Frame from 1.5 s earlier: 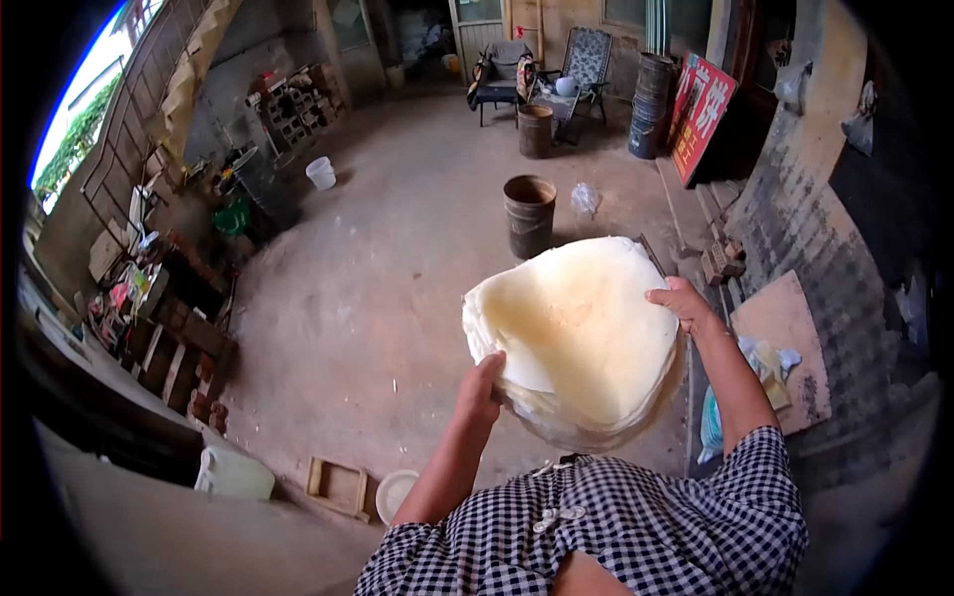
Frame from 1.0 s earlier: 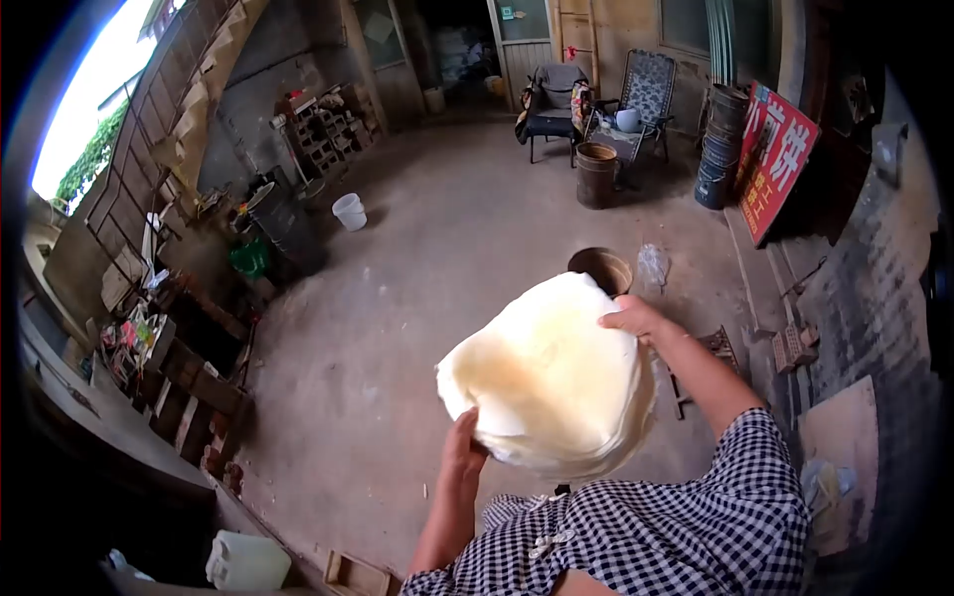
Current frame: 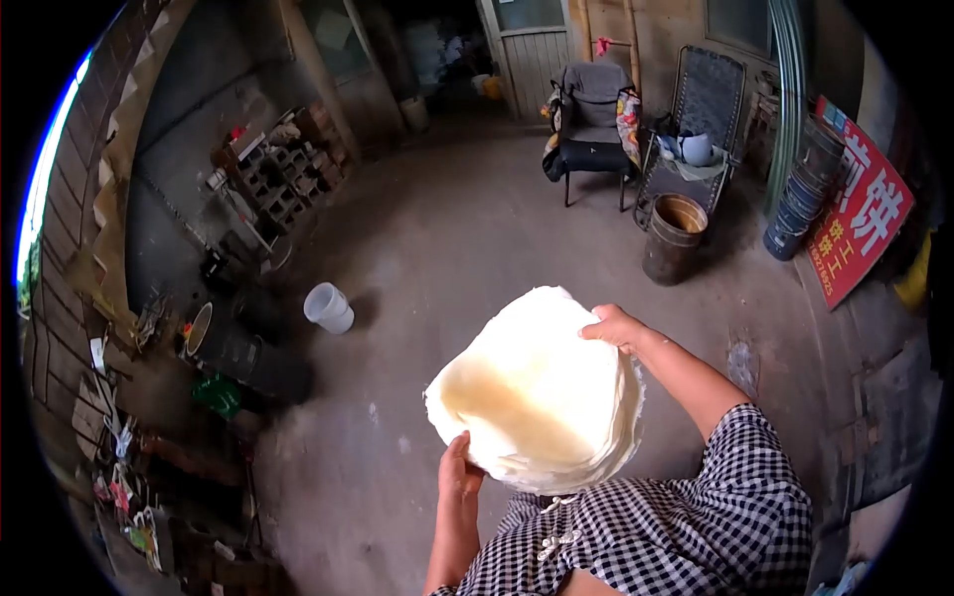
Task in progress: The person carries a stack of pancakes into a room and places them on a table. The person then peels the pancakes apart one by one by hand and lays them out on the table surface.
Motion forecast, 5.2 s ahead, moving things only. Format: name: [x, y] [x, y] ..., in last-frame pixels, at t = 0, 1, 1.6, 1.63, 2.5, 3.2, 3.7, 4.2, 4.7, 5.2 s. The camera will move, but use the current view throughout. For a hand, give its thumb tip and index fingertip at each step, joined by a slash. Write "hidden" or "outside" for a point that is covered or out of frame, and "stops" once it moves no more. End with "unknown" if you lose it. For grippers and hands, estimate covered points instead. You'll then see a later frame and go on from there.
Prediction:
stack of pancakes: [534, 390] [438, 109] [444, 79] [445, 78] [450, 53] [476, 32] [513, 21] [551, 9] [593, 10] [634, 11]
left hand: [468, 431]/[475, 419] [413, 126]/[418, 130] [425, 88]/[428, 91] [425, 86]/[428, 89] [438, 56]/[440, 58] [465, 36]/[467, 38] [503, 24]/[505, 26] [548, 14]/[550, 16] [590, 14]/[592, 16] [631, 13]/[633, 15]
right hand: [580, 326]/[585, 316] [455, 99]/[460, 102] [456, 74]/[461, 76] [455, 73]/[460, 75] [462, 53]/[464, 55] [485, 32]/[487, 33] [521, 23]/[523, 25] [560, 13]/[562, 14] [601, 14]/[604, 16] [643, 17]/[645, 19]

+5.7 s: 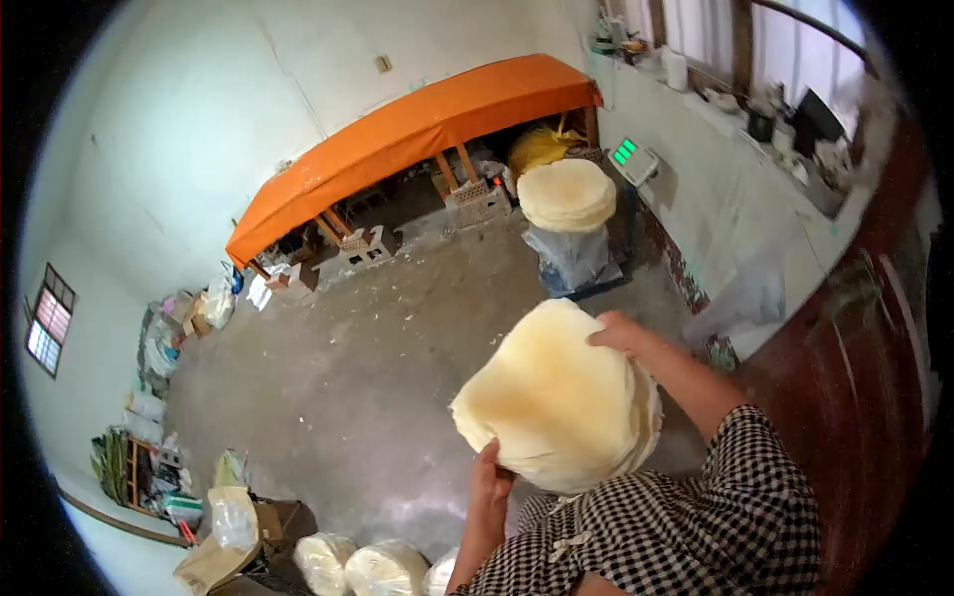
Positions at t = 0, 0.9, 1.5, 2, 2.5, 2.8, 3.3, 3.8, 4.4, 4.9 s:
stack of pancakes: [556, 396] [433, 133] [405, 90] [395, 84] [406, 92] stops
thin round pancake: hidden hidden hidden hidden hidden hidden [440, 128] [434, 115] [503, 70] [519, 72]
left hand: [496, 438]/[505, 427] [406, 153]/[413, 156] [388, 109]/[391, 111] [385, 104]/[389, 105] [400, 119]/[403, 120] [404, 119]/[407, 120] [406, 118]/[409, 119] [402, 117]/[405, 119] [388, 132]/[392, 133] [391, 128]/[395, 128]
right hand: [588, 342]/[590, 334] [455, 122]/[462, 124] [418, 79]/[421, 80] [408, 68]/[414, 67] [409, 103]/[407, 98] [415, 103]/[412, 101] [416, 101]/[413, 99] [416, 83]/[418, 84] [468, 56]/[473, 58] [403, 105]/[402, 103]

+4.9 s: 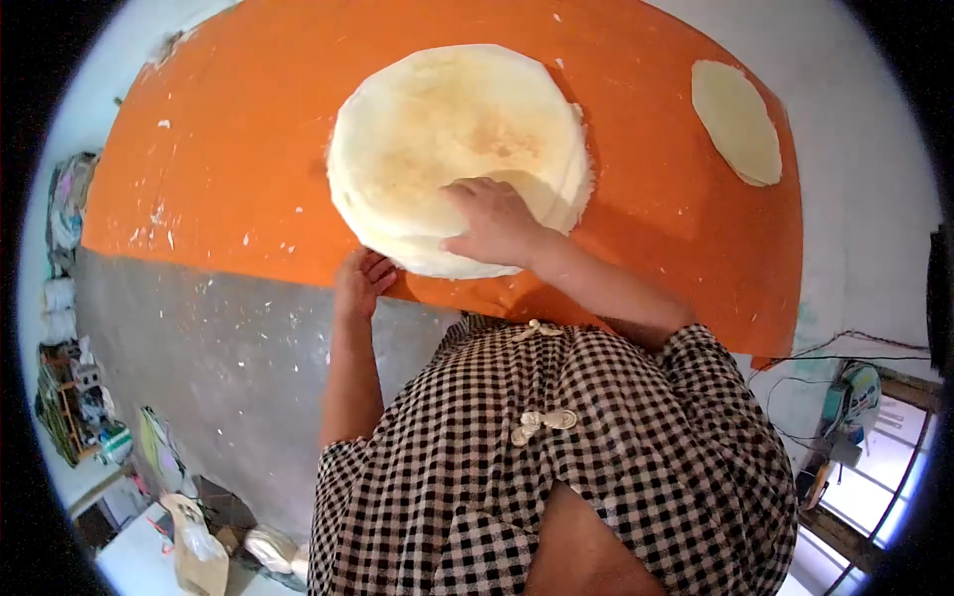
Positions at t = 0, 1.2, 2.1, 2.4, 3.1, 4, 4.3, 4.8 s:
thin round pancake: hidden [485, 157] [650, 46] [759, 128] [767, 230] stops
thin round pancake: hidden hidden hidden hidden hidden [541, 93] [583, 65] [726, 10]
left hand: [360, 249]/[375, 245] [421, 246]/[425, 241] [489, 181]/[490, 186] [442, 190]/[437, 199] [405, 174]/[414, 171] [453, 188]/[441, 172] [435, 188]/[431, 174] [451, 178]/[444, 167]
right hand: [453, 238]/[448, 193] [493, 247]/[492, 225] [736, 92]/[723, 88] [809, 179]/[801, 173] [547, 183]/[556, 140] [477, 202]/[468, 157] [520, 85]/[515, 93] [755, 63]/[757, 61]

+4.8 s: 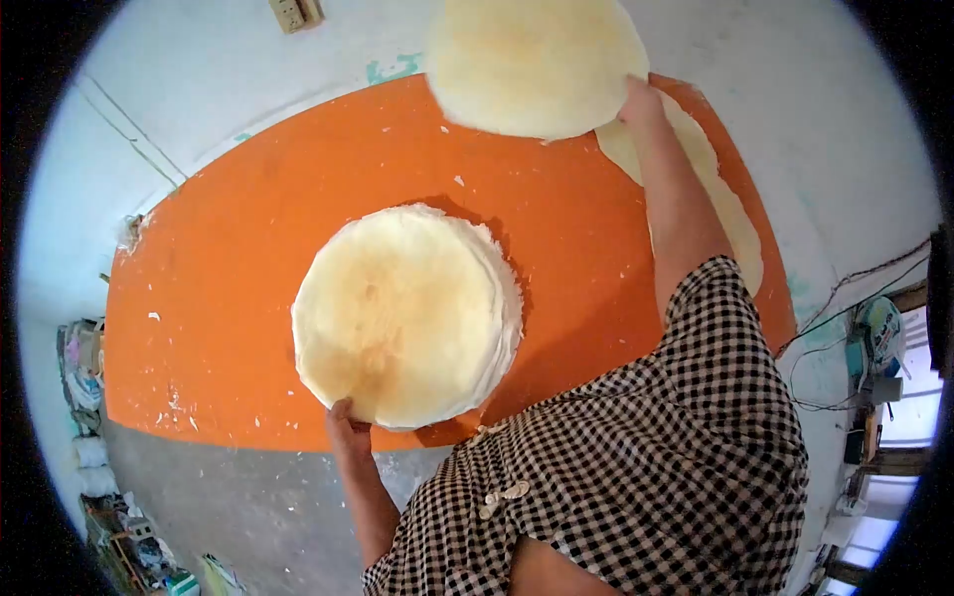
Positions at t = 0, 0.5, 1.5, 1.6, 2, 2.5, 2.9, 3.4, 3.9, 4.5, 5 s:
thin round pancake: [535, 54] [410, 245] stops
thin round pancake: hidden hidden [351, 365] [369, 344] [388, 346] [431, 410] stops
thin round pancake: hidden hidden hidden hidden hidden hidden [281, 538] [286, 528] [430, 234] [562, 316] outside
left hand: [348, 398]/[347, 381] [319, 433]/[328, 410] [358, 396]/[359, 384] [361, 383]/[364, 371] [346, 414]/[348, 400] [331, 425]/[337, 409] [345, 408]/[352, 403] [373, 395]/[375, 383] [345, 394]/[345, 384] [320, 426]/[321, 427] [346, 409]/[355, 409]
right hand: [604, 87]/[608, 79] [371, 378]/[368, 332] [383, 399]/[373, 382] [381, 375]/[382, 369] [557, 180]/[556, 165] [482, 317]/[495, 310] [392, 410]/[384, 392] [397, 389]/[391, 373] [538, 228]/[538, 191] [602, 314]/[625, 299] [407, 410]/[399, 391]

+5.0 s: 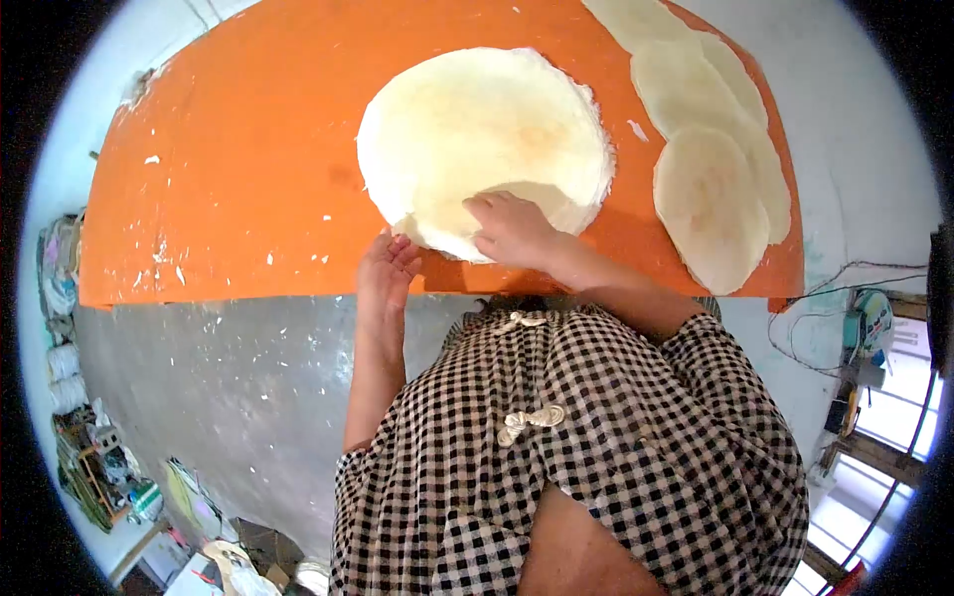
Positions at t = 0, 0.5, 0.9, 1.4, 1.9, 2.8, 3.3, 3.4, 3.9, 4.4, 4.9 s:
stack of pancakes: [484, 153] [484, 153] [484, 153] [484, 153] [484, 153] [402, 209] [314, 265] [344, 256] stops
thin round pancake: hidden [484, 137] [488, 119] outside outside stops
thin round pancake: hidden hidden hidden hidden hidden hidden hidden hidden [291, 282] [334, 173] outside
left hand: [382, 231]/[393, 235] [421, 217]/[422, 228] [424, 205]/[423, 195] [430, 322]/[410, 310] [396, 367]/[397, 362] [336, 276]/[339, 263] [301, 281]/[323, 259] [319, 283]/[339, 260] [342, 283]/[347, 260] [326, 272]/[334, 259] [299, 330]/[311, 312]
right hand: [479, 236]/[475, 210] [490, 214]/[494, 206] [486, 204]/[477, 197] outside [614, 92]/[615, 97] [574, 117]/[585, 111] [392, 294]/[379, 231] [399, 315]/[384, 249] [395, 294]/[394, 263] [359, 204]/[362, 206] [701, 3]/outside

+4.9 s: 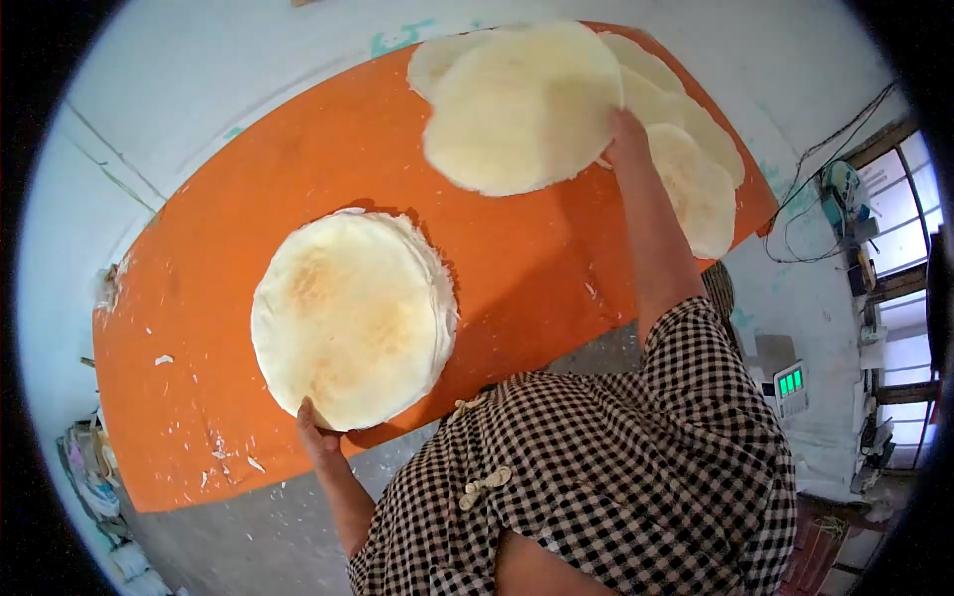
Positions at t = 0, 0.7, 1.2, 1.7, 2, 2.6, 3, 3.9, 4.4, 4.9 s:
thin round pancake: [523, 109] [632, 203] stops
thin round pancake: hidden hidden [427, 253] [433, 262] [431, 262] [430, 254] [408, 194] [655, 287] stops
left hand: [306, 398]/[313, 385] [329, 338]/[345, 320] [370, 326]/[368, 313] [390, 333]/[386, 316] [390, 329]/[387, 316] [390, 323]/[379, 314] [360, 335]/[360, 325] [372, 391]/[372, 370] [401, 351]/[400, 337] [417, 348]/[406, 328]
right hand: [613, 103]/[604, 99] [389, 365]/[376, 303] [434, 307]/[432, 301] [433, 353]/[425, 313] [434, 341]/[424, 314] [439, 316]/[430, 298] [448, 174]/[448, 178] [517, 313]/[519, 300] [451, 362]/[434, 324] [456, 330]/[448, 321]

